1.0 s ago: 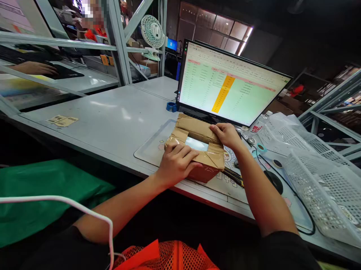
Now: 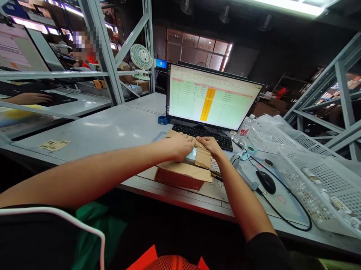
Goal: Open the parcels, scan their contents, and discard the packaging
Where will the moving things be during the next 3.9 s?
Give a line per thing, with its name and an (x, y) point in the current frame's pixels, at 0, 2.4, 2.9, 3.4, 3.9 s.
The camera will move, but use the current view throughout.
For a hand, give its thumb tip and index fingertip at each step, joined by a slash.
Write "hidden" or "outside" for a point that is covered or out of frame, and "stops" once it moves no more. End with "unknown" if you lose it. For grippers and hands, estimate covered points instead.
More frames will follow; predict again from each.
white and pink product box: (191, 155) hidden (186, 154) (195, 169) (189, 170)
grey barcode scanner: (246, 174) (246, 174) (236, 164) (242, 153) (223, 155)
right hand: (197, 135)/(204, 145) (292, 200)/(291, 192) (233, 170)/(239, 165) (236, 163)/(235, 159) (222, 164)/(222, 163)

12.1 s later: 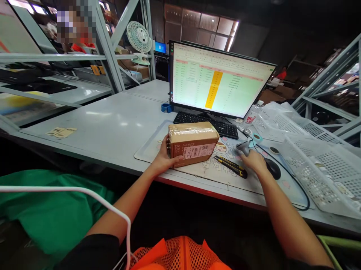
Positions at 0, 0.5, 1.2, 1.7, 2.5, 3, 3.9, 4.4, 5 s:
taped cardboard box with beauty logo: (192, 143) (192, 143) (189, 145) (190, 147) (190, 146) (190, 147) (190, 146) (192, 148) (190, 156)
grey barcode scanner: (244, 150) (225, 177) (240, 150) (241, 150) stops
yellow and black utility knife: (231, 167) (231, 167) (231, 167) (231, 167) (228, 160) (229, 151) (230, 158) (238, 167) (235, 166)
right hand: (241, 156)/(246, 156) (233, 186)/(227, 177) (239, 140)/(242, 139) (225, 136)/(223, 132) (227, 157)/(223, 156) (219, 140)/(216, 140) (221, 155)/(218, 141) (230, 154)/(230, 146) (222, 150)/(220, 144)

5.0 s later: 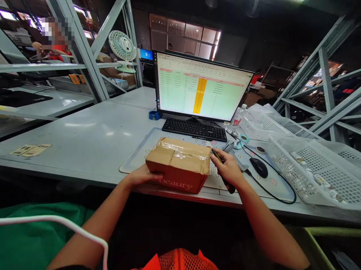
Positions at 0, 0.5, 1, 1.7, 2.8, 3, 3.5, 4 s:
yellow and black utility knife: (223, 170) (223, 180) (229, 172) (231, 182) (220, 170) (218, 169) (225, 174) (225, 174)
left hand: (164, 177)/(167, 165) (167, 178)/(170, 167) (164, 175)/(165, 160) (165, 174)/(164, 151) (166, 175)/(157, 144) (178, 172)/(176, 150) (183, 163)/(179, 158) (184, 151)/(180, 148)
right hand: (210, 156)/(208, 149) (209, 165)/(207, 155) (212, 160)/(211, 151) (213, 171)/(212, 158) unknown

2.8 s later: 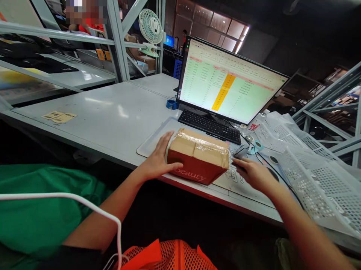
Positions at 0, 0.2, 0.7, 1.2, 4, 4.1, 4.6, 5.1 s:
white and pink product box: hidden hidden hidden (207, 142) (202, 138) (198, 139) (201, 135) (201, 133)
grey barcode scanner: (243, 154) (243, 154) (243, 154) (243, 154) (243, 154) (246, 157) (242, 155) (233, 163)
left hand: (184, 165)/(179, 133) (200, 165)/(202, 143) (205, 157)/(201, 151) (208, 145)/(202, 142) (201, 154)/(197, 146) (194, 153)/(191, 145) (196, 148)/(184, 137) (197, 144)/(185, 135)

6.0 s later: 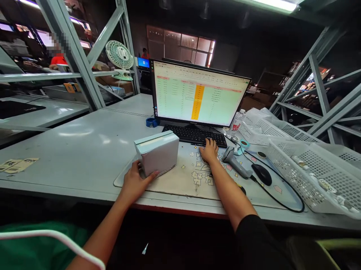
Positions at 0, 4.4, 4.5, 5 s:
grey barcode scanner: (235, 162) (231, 157) (231, 156) (229, 139)
flat cardboard parcel with white label: hidden (129, 194) (181, 188) (184, 182)
left hand: (157, 169)/(143, 161) (134, 215)/(111, 200) (161, 214)/(164, 209) (168, 215)/(180, 220)
right hand: (201, 145)/(207, 137) (231, 165)/(236, 160) (230, 165)/(235, 161) (228, 149)/(235, 149)

